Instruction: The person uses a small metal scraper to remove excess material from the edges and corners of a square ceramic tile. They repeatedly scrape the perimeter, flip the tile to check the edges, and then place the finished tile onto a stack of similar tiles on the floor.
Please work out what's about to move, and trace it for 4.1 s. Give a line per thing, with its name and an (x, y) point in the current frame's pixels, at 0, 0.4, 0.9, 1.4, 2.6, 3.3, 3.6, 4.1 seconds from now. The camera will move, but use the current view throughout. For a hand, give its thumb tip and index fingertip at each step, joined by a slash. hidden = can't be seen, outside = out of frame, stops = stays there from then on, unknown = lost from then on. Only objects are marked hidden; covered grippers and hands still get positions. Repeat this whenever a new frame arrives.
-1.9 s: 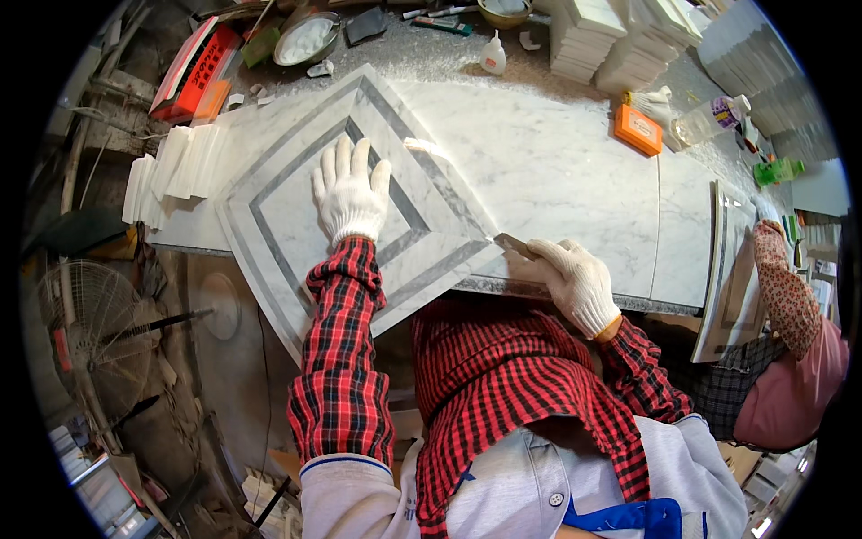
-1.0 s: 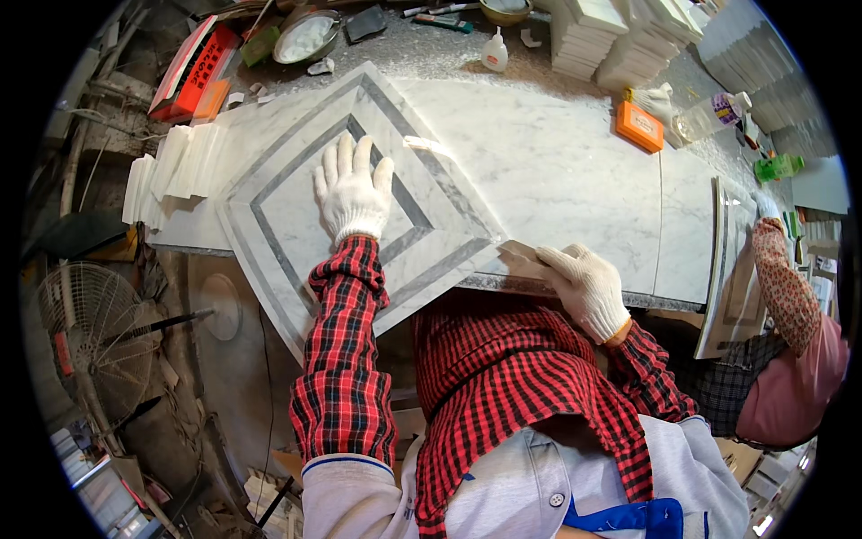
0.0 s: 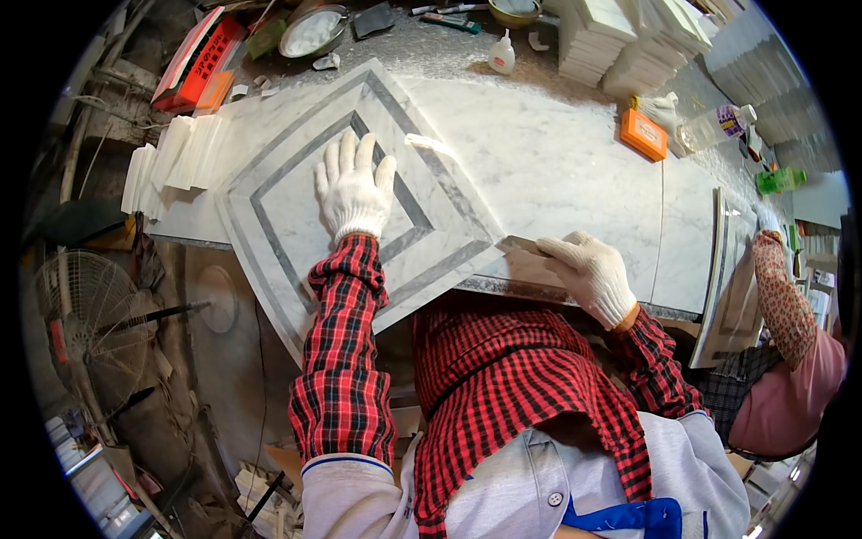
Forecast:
small metal scraper: (525, 245) (516, 248) (508, 253) (521, 264) (581, 190) stops
small white glue bottle: (501, 55) (501, 55) (501, 55) (501, 55) (501, 55) (465, 84) (443, 226) (476, 291)
left hand: (388, 160)/(370, 139) (388, 161)/(369, 138) (389, 161)/(370, 139) (389, 161)/(370, 138) (446, 144)/(419, 107) (474, 98)/(464, 86) (446, 238)/(436, 221) (468, 297)/(460, 299)
right hand: (552, 264)/(543, 245) (541, 264)/(534, 248) (527, 280)/(526, 260) (539, 291)/(539, 269) (588, 215)/(596, 198) (580, 217)/(591, 200) stops

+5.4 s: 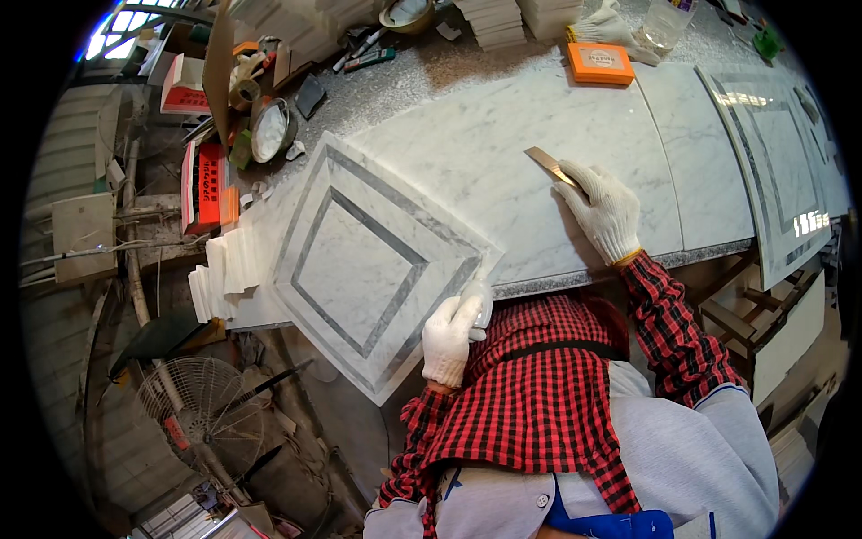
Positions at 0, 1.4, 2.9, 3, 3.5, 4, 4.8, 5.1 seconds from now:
small metal scraper: (551, 166) (552, 164) (290, 135) (313, 140) (523, 223) (508, 247) (555, 201) (541, 210)
small white glue bottle: (477, 303) (413, 61) stops
left hand: (473, 299)/(478, 302) (361, 144)/(334, 130) (335, 203)/(315, 192) (336, 201)/(319, 189) (358, 212)/(333, 199) (453, 279)/(419, 254) (523, 286)/(466, 245) (526, 281)/(468, 241)
right hand: (563, 189)/(566, 165) (570, 183)/(572, 164) (305, 140)/(305, 126) (333, 143)/(333, 128) (548, 243)/(543, 218) (539, 254)/(527, 239) (579, 219)/(577, 197) (568, 227)/(565, 206)

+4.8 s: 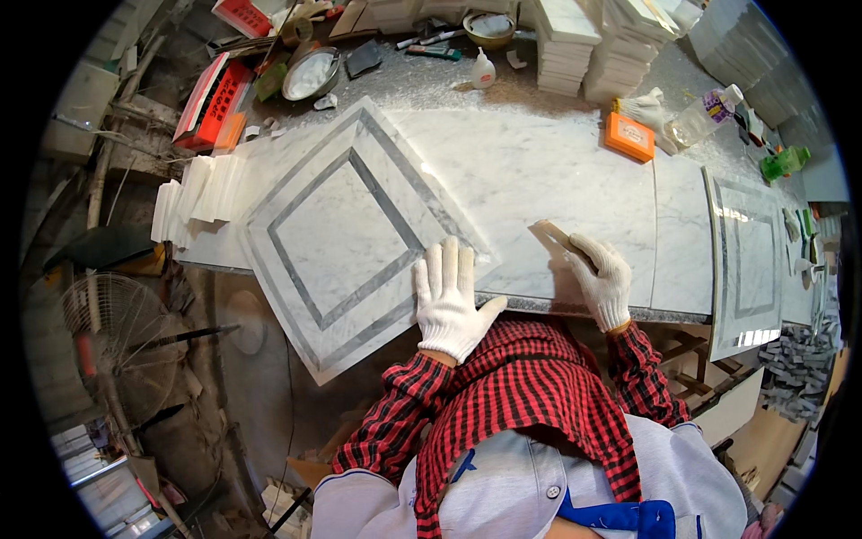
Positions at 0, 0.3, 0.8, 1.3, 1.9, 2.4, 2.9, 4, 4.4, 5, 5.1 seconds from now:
small metal scraper: (556, 234) (542, 238) (514, 258) (507, 257) (492, 215) (337, 66) (531, 192) (475, 250) (476, 255) (466, 267) (491, 263)
left hand: (500, 303)/(463, 248) (506, 299)/(466, 244) (511, 297)/(471, 247) (499, 295)/(456, 251) (452, 293)/(399, 250) (463, 297)/(420, 249) (517, 302)/(491, 240) (475, 286)/(456, 243) (475, 286)/(458, 244) (487, 267)/(424, 223) (484, 279)/(433, 230)
right hand: (572, 256)/(577, 237) (562, 260)/(565, 241) (540, 266)/(533, 250) (530, 265)/(522, 247) (512, 224)/(504, 208) (344, 71)/(349, 64) (556, 201)/(551, 193) (496, 251)/(479, 242) (497, 257)/(484, 250) (505, 275)/(498, 264) (516, 266)/(509, 259)

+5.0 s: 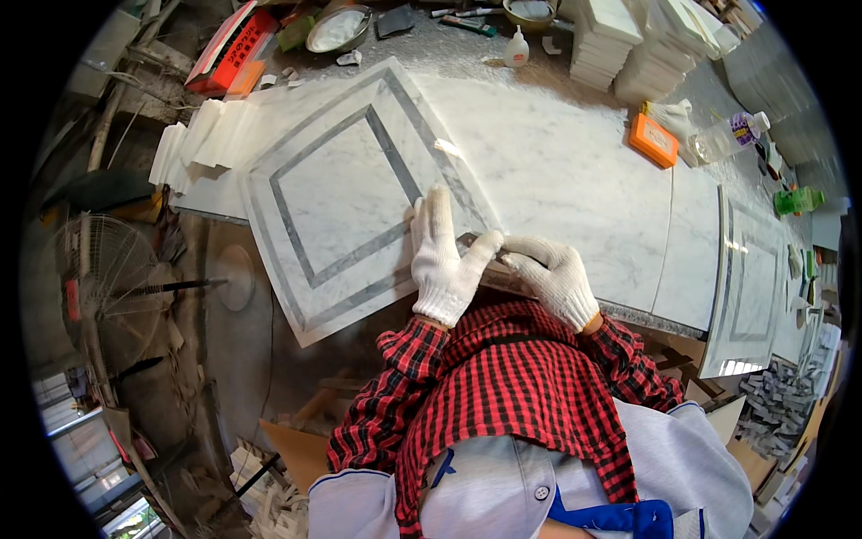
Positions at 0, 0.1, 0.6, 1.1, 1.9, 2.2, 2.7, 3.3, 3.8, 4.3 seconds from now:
small metal scraper: (474, 241) (500, 240) (495, 226) (502, 233) (493, 227) (520, 219) (518, 251) (486, 217) (486, 226) (486, 229)
left hand: (496, 243)/(437, 189) (490, 256)/(445, 197) (480, 265)/(476, 200) (484, 268)/(485, 204) (480, 276)/(483, 198) (483, 270)/(470, 189) (511, 266)/(511, 266) (466, 280)/(468, 281) (464, 272)/(466, 280) (462, 271)/(466, 278)
right hand: (514, 254)/(507, 242) (526, 247)/(519, 239) (512, 241)/(506, 222) (515, 254)/(514, 235) (496, 252)/(497, 227) (522, 250)/(526, 227) (531, 288)/(532, 251) (512, 230)/(502, 212) (514, 235)/(500, 225) (515, 241)/(501, 229)

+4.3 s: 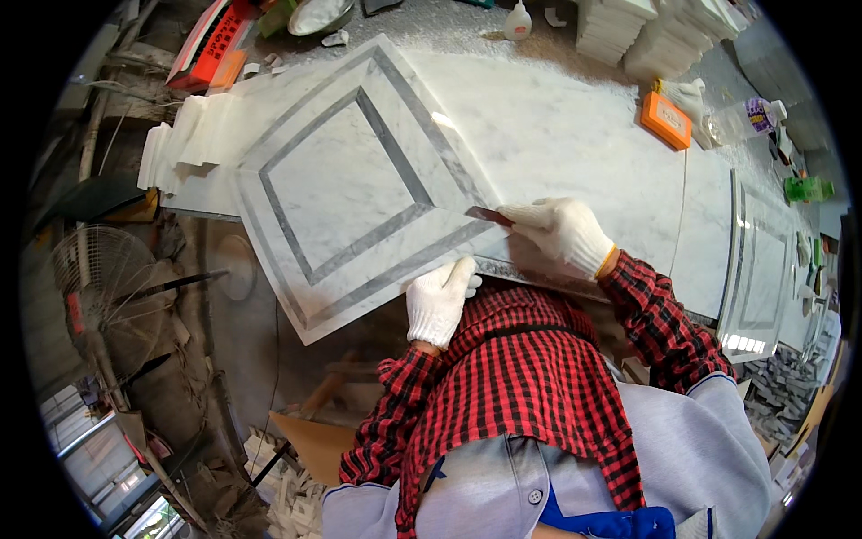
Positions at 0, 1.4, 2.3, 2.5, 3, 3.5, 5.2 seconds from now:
small metal scraper: (490, 216) (471, 235) (493, 276) (496, 279) (521, 218) (502, 212) (328, 11)
left hand: (467, 261)/(470, 266) (494, 297)/(491, 291) (512, 269)/(515, 274) (509, 287)/(511, 284) (417, 282)/(418, 255) (415, 286)/(419, 262) (297, 348)/(272, 336)
right hand: (522, 227)/(506, 215) (504, 218)/(476, 219) (532, 306)/(521, 279) (531, 297)/(523, 273) (524, 247)/(533, 230) (502, 238)/(517, 217) (324, 16)/(327, 4)

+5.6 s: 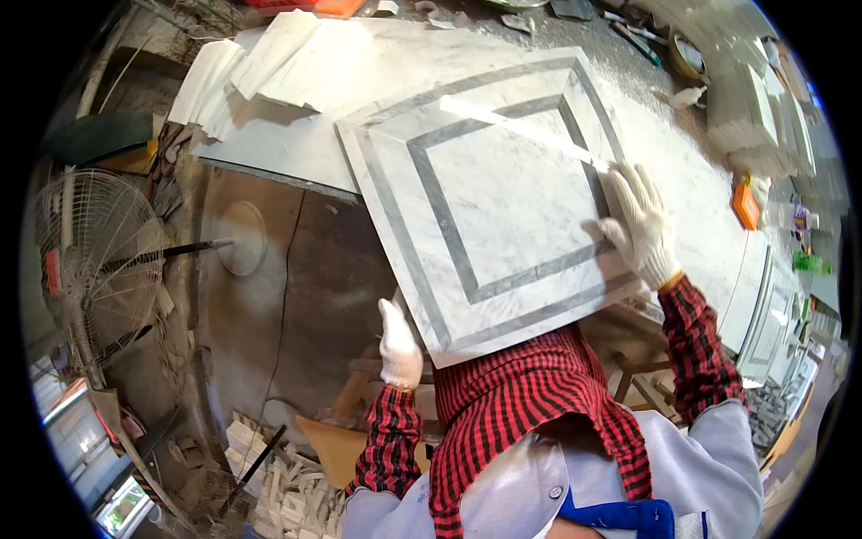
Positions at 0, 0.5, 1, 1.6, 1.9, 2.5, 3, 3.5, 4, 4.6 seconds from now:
square marble tile with grey inlaid borders: (505, 199) (519, 197) (583, 230) (580, 218) (573, 218) (577, 227) (577, 226) (578, 228) (571, 225) (584, 228)
left hand: (388, 302)/(401, 282) (380, 296)/(409, 273) (557, 362)/(562, 349) (411, 306)/(410, 307) (369, 274)/(378, 279) (428, 223)/(440, 248) (438, 224)/(434, 257) (442, 224)/(441, 264) (419, 239)/(414, 215) (416, 210)/(407, 205)
right hand: (601, 214)/(613, 168) (478, 386)/(451, 350) (619, 366)/(612, 346) (630, 351)/(615, 339) (641, 336)/(626, 326) (640, 331)/(628, 329) (633, 349)/(619, 348) (644, 359)/(629, 351) (626, 359)/(603, 355) (639, 370)/(609, 356)

